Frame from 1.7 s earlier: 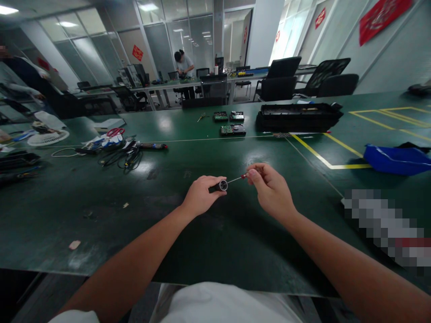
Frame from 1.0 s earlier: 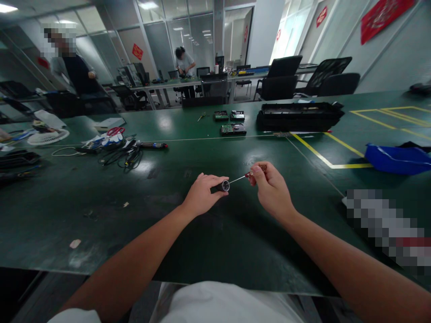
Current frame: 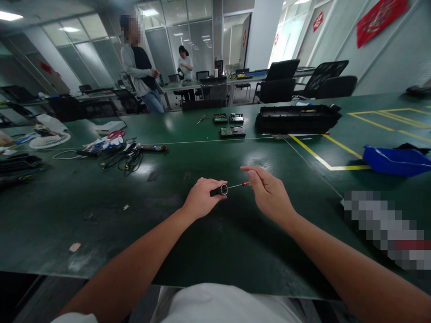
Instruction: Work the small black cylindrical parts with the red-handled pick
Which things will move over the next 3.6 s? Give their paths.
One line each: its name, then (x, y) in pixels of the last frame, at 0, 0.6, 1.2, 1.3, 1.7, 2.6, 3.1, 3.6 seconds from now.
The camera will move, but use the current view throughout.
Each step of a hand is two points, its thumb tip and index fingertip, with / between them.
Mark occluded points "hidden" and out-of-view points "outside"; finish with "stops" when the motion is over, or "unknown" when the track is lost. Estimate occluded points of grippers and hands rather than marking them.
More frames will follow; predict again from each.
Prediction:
red-handled pick: (242, 185) (244, 178) (241, 180) (242, 180) (242, 181) (245, 178) stops
black cylindrical part with silver rim: (220, 190) (219, 190) (219, 190) (219, 190) (219, 190) (209, 176) (224, 194) (222, 189)
left hand: (224, 196)/(228, 183) (222, 194)/(227, 182) (224, 196)/(227, 183) (224, 196)/(227, 182) (224, 196)/(228, 182) (215, 178)/(216, 171) (230, 199)/(230, 191) (227, 194)/(227, 191)
right hand: (250, 173)/(242, 170) (257, 164)/(253, 170) (250, 171)/(247, 175) (250, 171)/(247, 175) (251, 172)/(247, 175) (254, 169)/(251, 172) stops

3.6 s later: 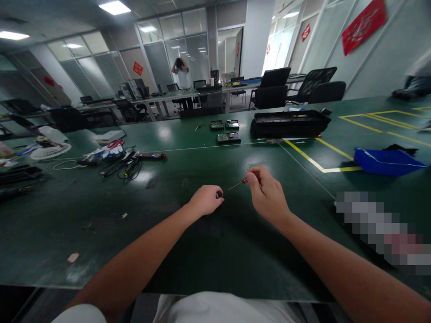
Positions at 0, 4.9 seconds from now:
right hand: (249, 174)/(246, 177) (240, 178)/(238, 181)

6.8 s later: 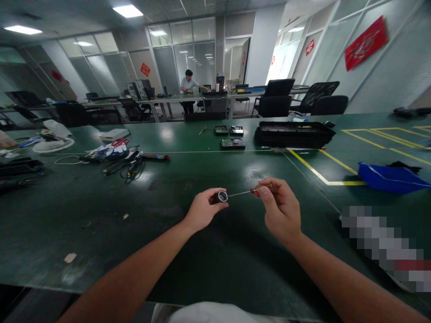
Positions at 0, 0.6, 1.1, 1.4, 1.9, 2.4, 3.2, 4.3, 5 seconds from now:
red-handled pick: (248, 192) (241, 195) (240, 198) (240, 197) (242, 196) (243, 197) (240, 197) (240, 198) (243, 191)
right hand: (260, 189)/(257, 184) (249, 192)/(247, 189) (243, 195)/(247, 196) (243, 194)/(246, 192) (250, 188)/(244, 187) (250, 190)/(245, 180) (249, 188)/(242, 180) (246, 190)/(244, 190) (255, 179)/(252, 184)

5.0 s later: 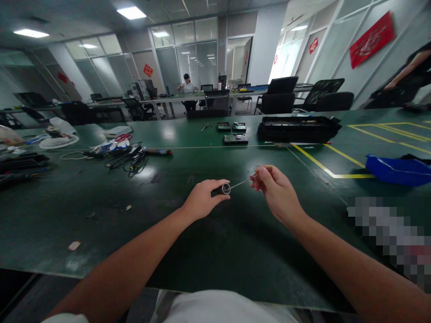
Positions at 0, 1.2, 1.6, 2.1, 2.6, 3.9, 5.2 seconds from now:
right hand: (260, 168)/(256, 174) (251, 176)/(246, 186) (251, 178)/(245, 186) (253, 177)/(247, 180) (253, 177)/(252, 181) (256, 171)/(251, 177) (247, 181)/(244, 184)

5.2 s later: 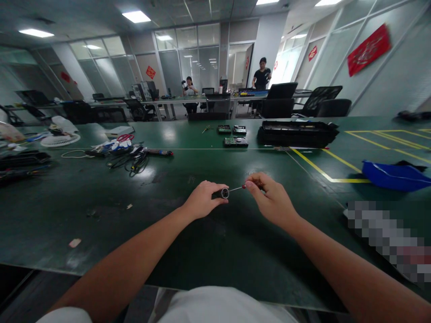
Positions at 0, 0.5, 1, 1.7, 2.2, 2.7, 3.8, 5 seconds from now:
right hand: (247, 183)/(244, 185) (252, 180)/(247, 172) (246, 183)/(242, 177) (246, 180)/(244, 191) (248, 180)/(242, 179) (255, 170)/(252, 176) (252, 177)/(250, 179) (246, 182)/(243, 190)

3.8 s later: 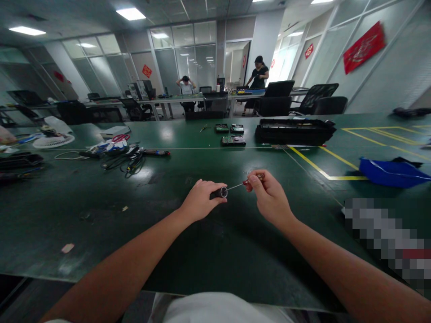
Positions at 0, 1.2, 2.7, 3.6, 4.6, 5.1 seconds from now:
right hand: (250, 176)/(248, 179) (244, 182)/(241, 190) (251, 174)/(247, 180) (246, 175)/(244, 180) (245, 179)/(243, 181) (244, 181)/(239, 176)

